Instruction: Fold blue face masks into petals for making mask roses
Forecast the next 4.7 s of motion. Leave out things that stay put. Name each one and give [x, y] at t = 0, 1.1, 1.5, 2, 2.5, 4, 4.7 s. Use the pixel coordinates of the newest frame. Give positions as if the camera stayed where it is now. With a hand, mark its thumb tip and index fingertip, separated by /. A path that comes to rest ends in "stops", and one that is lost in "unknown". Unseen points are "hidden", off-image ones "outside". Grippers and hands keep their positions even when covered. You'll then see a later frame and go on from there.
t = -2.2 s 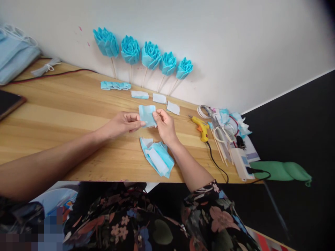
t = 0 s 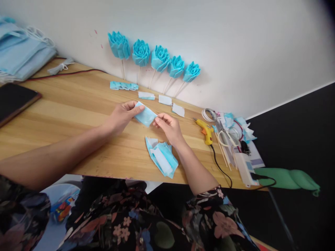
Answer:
left hand: [146, 106]/[144, 112] [148, 110]/[146, 114] [149, 112]/[146, 115] [150, 112]/[148, 116] [150, 114]/[148, 117] stops
right hand: [155, 117]/[154, 122] [158, 115]/[152, 116] [154, 117]/[153, 120] [157, 117]/[155, 112] [154, 120]/[152, 120] [157, 117]/[152, 113] [153, 119]/[152, 121]

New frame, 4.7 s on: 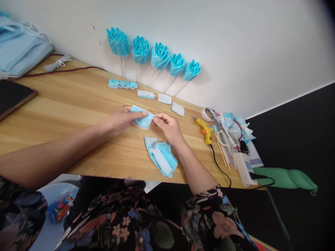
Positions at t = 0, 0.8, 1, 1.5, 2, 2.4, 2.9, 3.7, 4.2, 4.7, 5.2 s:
small light blue square of mask fabric: [143, 118] [143, 118] [141, 115] [144, 121] [145, 122] [153, 115] [156, 117] [153, 119] [153, 118] [154, 116] [151, 118]
left hand: [150, 114]/[147, 117] [149, 115]/[147, 117] [148, 112]/[145, 115] [152, 121]/[149, 120] [151, 124]/[153, 108] [148, 118]/[151, 105] [147, 116]/[150, 106] [154, 121]/[145, 122] [152, 115]/[141, 125] [153, 120]/[141, 125] [153, 120]/[151, 100]
right hand: [153, 118]/[151, 120] [154, 119]/[151, 121] [165, 111]/[156, 111] [153, 118]/[150, 112] [150, 119]/[148, 120] [160, 111]/[159, 117] [162, 110]/[160, 116] [157, 114]/[156, 118] [158, 113]/[157, 116] [161, 111]/[160, 117] [158, 114]/[156, 118]

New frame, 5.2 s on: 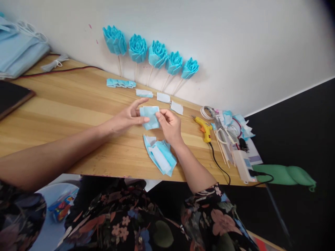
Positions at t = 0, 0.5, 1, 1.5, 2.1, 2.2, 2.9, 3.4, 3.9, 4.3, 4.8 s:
small light blue square of mask fabric: [150, 117] [149, 114] [149, 113] [150, 112] [151, 112] [151, 112] [143, 109] stops
left hand: [152, 119]/[150, 99] [146, 117]/[147, 105] [147, 114]/[145, 108] [149, 114]/[145, 119] [149, 117]/[143, 124] [149, 113]/[143, 123] [146, 111]/[142, 117] [148, 113]/[144, 121] [149, 115]/[142, 122] [147, 113]/[142, 121] [147, 113]/[143, 120]
right hand: [156, 112]/[155, 117] [156, 112]/[154, 114] [156, 112]/[156, 118] [157, 111]/[157, 118] [158, 110]/[158, 117] [158, 110]/[158, 117] [156, 114]/[154, 117] [150, 117]/[150, 120] [156, 116]/[153, 121] [158, 114]/[155, 115] [157, 115]/[154, 108]

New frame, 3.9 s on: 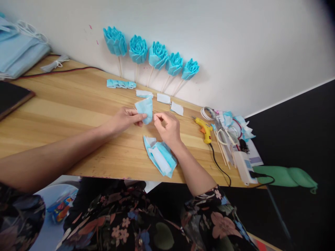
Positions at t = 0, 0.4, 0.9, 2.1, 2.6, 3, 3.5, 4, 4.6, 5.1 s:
small light blue square of mask fabric: [145, 109] [145, 109] [145, 109] [149, 118] [150, 116] [152, 113] [150, 111] [152, 111] [147, 108] [147, 110]
right hand: [156, 117]/[153, 122] [158, 115]/[155, 116] [157, 116]/[154, 109] [157, 112]/[156, 117] [159, 111]/[157, 120] [156, 112]/[157, 118] [157, 112]/[159, 121] [155, 114]/[158, 121] [159, 114]/[156, 114] [151, 118]/[149, 120]

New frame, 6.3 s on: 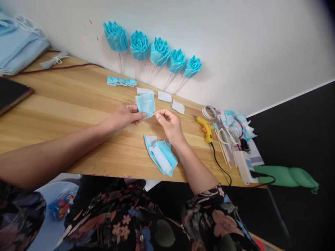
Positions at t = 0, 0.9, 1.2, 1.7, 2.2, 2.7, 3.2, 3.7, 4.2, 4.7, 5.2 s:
small light blue square of mask fabric: [146, 105] [145, 104] [145, 104] [139, 99] [146, 104] [151, 107] [150, 109] [150, 109] [145, 103] stops
left hand: [148, 116]/[141, 119] [148, 113]/[140, 118] [149, 113]/[141, 117] [145, 110]/[138, 113] [148, 114]/[144, 116] [152, 115]/[145, 121] [152, 118]/[147, 122] [150, 112]/[144, 120] [147, 108]/[142, 116] stops
right hand: [156, 114]/[155, 117] [162, 107]/[164, 117] [162, 108]/[164, 115] [177, 102]/[172, 106] [162, 109]/[158, 99] [160, 109]/[162, 97] [161, 108]/[163, 96] [158, 110]/[160, 99] [155, 113]/[157, 112] [157, 112]/[156, 115] [164, 107]/[162, 113]

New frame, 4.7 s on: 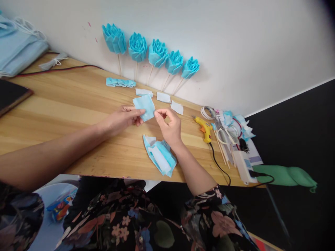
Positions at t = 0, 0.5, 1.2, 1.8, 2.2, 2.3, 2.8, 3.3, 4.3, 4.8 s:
small light blue square of mask fabric: [144, 107] [145, 106] [141, 100] [146, 108] [148, 114] [148, 114] [148, 114] [149, 114] hidden hidden
left hand: [147, 111]/[142, 118] [146, 109]/[140, 118] [142, 105]/[137, 112] [147, 112]/[140, 119] [146, 110]/[144, 116] [145, 109]/[142, 116] [144, 109]/[140, 117] [143, 109]/[141, 113] unknown
right hand: [155, 112]/[155, 115] [162, 108]/[161, 113] [168, 105]/[164, 109] [160, 109]/[159, 99] [155, 113]/[158, 99] [154, 113]/[158, 99] [155, 112]/[158, 100] [155, 113]/[158, 101] [157, 111]/[157, 101] [162, 109]/[146, 110]

